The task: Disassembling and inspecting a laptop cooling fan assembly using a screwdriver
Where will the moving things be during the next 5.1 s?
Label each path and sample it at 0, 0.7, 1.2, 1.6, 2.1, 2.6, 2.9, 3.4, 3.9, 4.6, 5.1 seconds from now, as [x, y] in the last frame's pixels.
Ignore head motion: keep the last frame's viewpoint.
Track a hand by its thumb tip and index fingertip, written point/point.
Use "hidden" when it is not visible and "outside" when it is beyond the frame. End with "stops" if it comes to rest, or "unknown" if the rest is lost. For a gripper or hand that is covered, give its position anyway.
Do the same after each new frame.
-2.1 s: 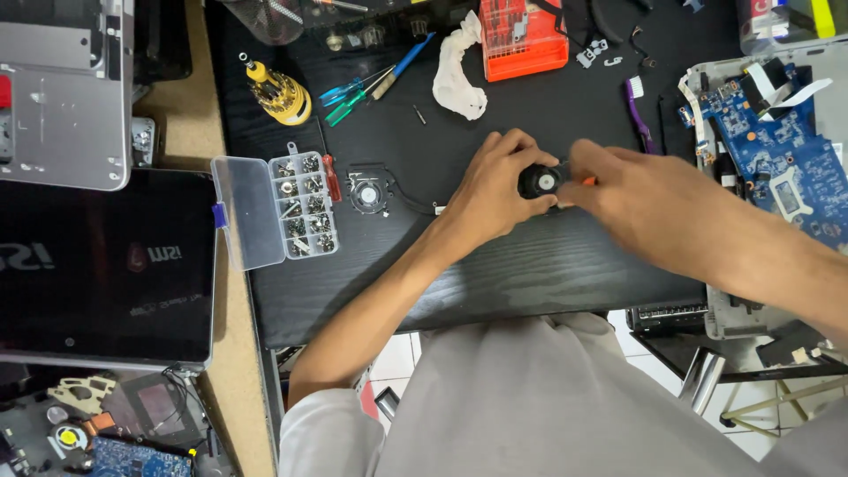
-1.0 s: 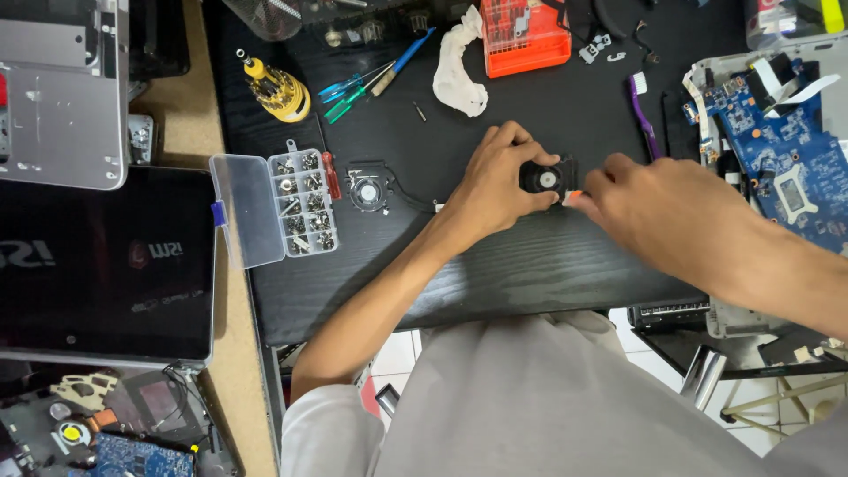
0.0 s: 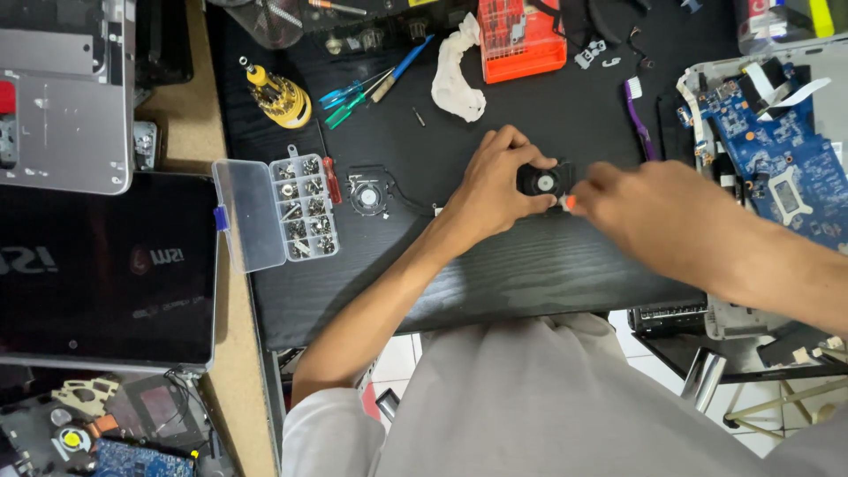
orange and black screwdriver: [572, 201] [589, 190] [574, 204] [567, 203] [576, 203] [575, 202] [584, 205] [595, 224] [587, 231] [600, 240] [580, 230]
right hand: [630, 209]/[594, 208] [610, 205]/[576, 206] [630, 208]/[593, 209] [616, 211]/[598, 230] [601, 199]/[600, 200] [598, 206]/[578, 204] [602, 207]/[586, 206] [589, 237]/[594, 214] [578, 243]/[587, 221] [595, 250]/[603, 233] [577, 238]/[581, 224]

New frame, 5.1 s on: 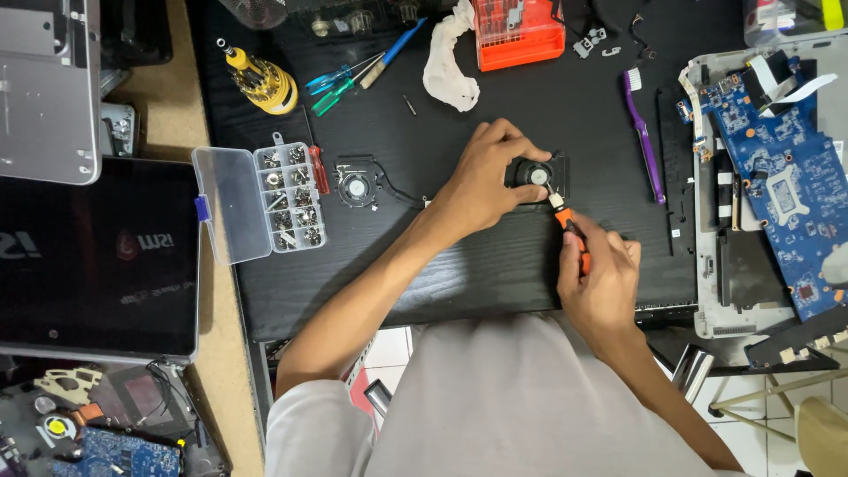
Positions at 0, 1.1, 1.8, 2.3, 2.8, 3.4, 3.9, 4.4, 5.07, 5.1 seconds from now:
orange and black screwdriver: [570, 227] [613, 194] [582, 183] [582, 184] [568, 187] [551, 206] [554, 194] [561, 192] stops
left hand: [544, 194]/[546, 160] [531, 210]/[533, 159] [513, 182]/[523, 170] [516, 207]/[529, 168] [522, 208]/[536, 165] [527, 215]/[532, 165] [527, 208]/[531, 163] [522, 173]/[540, 166] [522, 183]/[537, 169] [521, 183]/[536, 169]
right hand: [566, 235]/[571, 221] [614, 205]/[616, 188] [541, 218]/[574, 156] [540, 215]/[579, 160] [540, 206]/[561, 158] [537, 212]/[561, 177] [547, 209]/[553, 166] [544, 208]/[557, 167] stops

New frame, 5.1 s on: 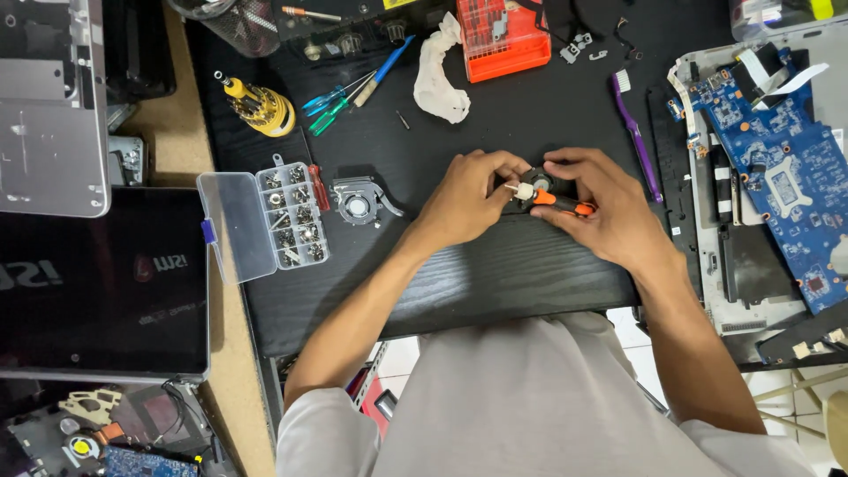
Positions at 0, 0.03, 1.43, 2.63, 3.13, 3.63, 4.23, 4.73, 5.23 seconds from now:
orange and black screwdriver: [555, 200] [555, 202] [577, 169] [577, 169] [577, 165] [576, 169] [592, 190] [562, 225] [601, 210]
left hand: [515, 190]/[530, 176] [515, 190]/[529, 176] [517, 205]/[536, 180] [518, 207]/[534, 178] [519, 207]/[536, 178] [518, 205]/[535, 176] [514, 203]/[545, 167] [515, 208]/[543, 173] [512, 202]/[551, 175]
right hand: [535, 215]/[545, 174] [534, 215]/[545, 174] [546, 184]/[547, 173] [547, 183]/[548, 173] [548, 184]/[546, 176] [546, 196]/[545, 177] [545, 198]/[556, 165] [549, 214]/[545, 181] [612, 213]/[603, 204]

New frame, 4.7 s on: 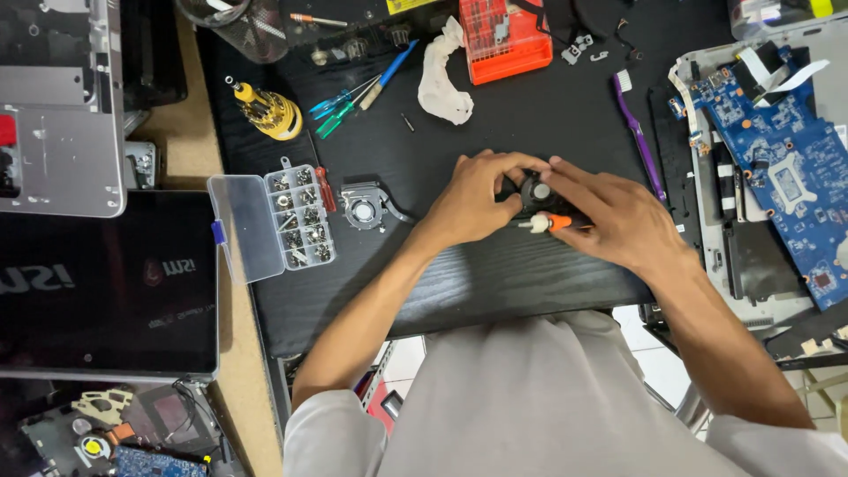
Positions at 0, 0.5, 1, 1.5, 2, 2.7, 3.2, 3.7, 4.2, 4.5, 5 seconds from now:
orange and black screwdriver: [566, 223] [604, 208] [587, 231] [590, 224] [584, 221] [583, 222] [587, 225] [577, 231] [587, 227] [593, 218] [569, 219]
black laptop cooling fan assembly: [538, 193] [541, 194] [540, 193] [542, 192] [558, 187] [557, 187] [557, 186] [556, 186] [557, 186] [550, 191] [541, 186]
left hand: [519, 207]/[546, 171] [515, 201]/[554, 174] [519, 203]/[550, 171] [522, 209]/[551, 169] [548, 208]/[554, 191] [540, 204]/[539, 191] [538, 195]/[535, 192] [539, 193]/[532, 189] [540, 196]/[539, 187] [537, 195]/[538, 198] [539, 187]/[554, 178]
right hand: [552, 212]/[548, 178] [615, 211]/[606, 202] [589, 240]/[594, 222] [597, 233]/[597, 219] [589, 228]/[592, 218] [592, 226]/[592, 217] [588, 231]/[588, 219] [577, 239]/[580, 226] [598, 234]/[594, 219] [613, 210]/[580, 206] [583, 208]/[553, 211]

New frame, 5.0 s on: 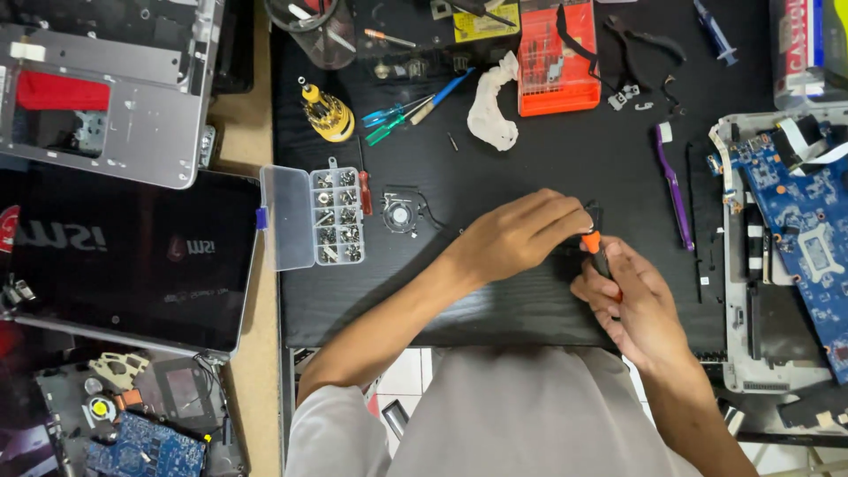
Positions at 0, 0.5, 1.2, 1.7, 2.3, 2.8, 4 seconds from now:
orange and black screwdriver: [598, 254] [659, 238] [676, 248] [651, 243] [636, 237] [660, 246] [624, 225]
left hand: [578, 219]/[593, 212] [502, 161]/[509, 174] [538, 163]/[542, 157] [579, 250]/[578, 203] [570, 246]/[573, 202] [570, 243]/[595, 192] [554, 230]/[593, 205]
right hand: [613, 246]/[583, 244] [675, 230]/[647, 231] [685, 248]/[667, 240] [643, 246]/[651, 229] [623, 237]/[634, 222] [655, 245]/[658, 231] [597, 233]/[609, 225]

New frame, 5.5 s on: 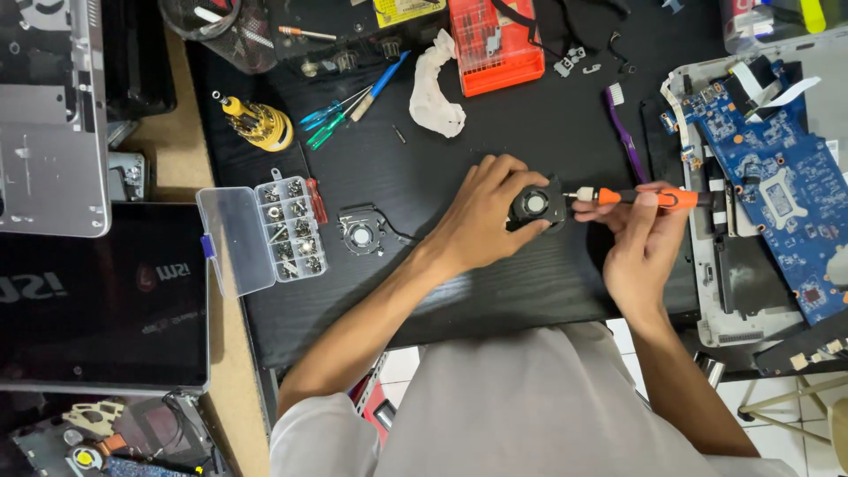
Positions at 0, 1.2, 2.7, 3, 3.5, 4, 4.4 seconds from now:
orange and black screwdriver: [631, 197] [599, 186] hidden hidden hidden hidden hidden
right hand: [653, 197]/[640, 182] [600, 181]/[607, 172] [546, 186]/[559, 186] [558, 187]/[560, 183] [580, 187]/[569, 199] [594, 185]/[567, 208] [603, 183]/[581, 218]

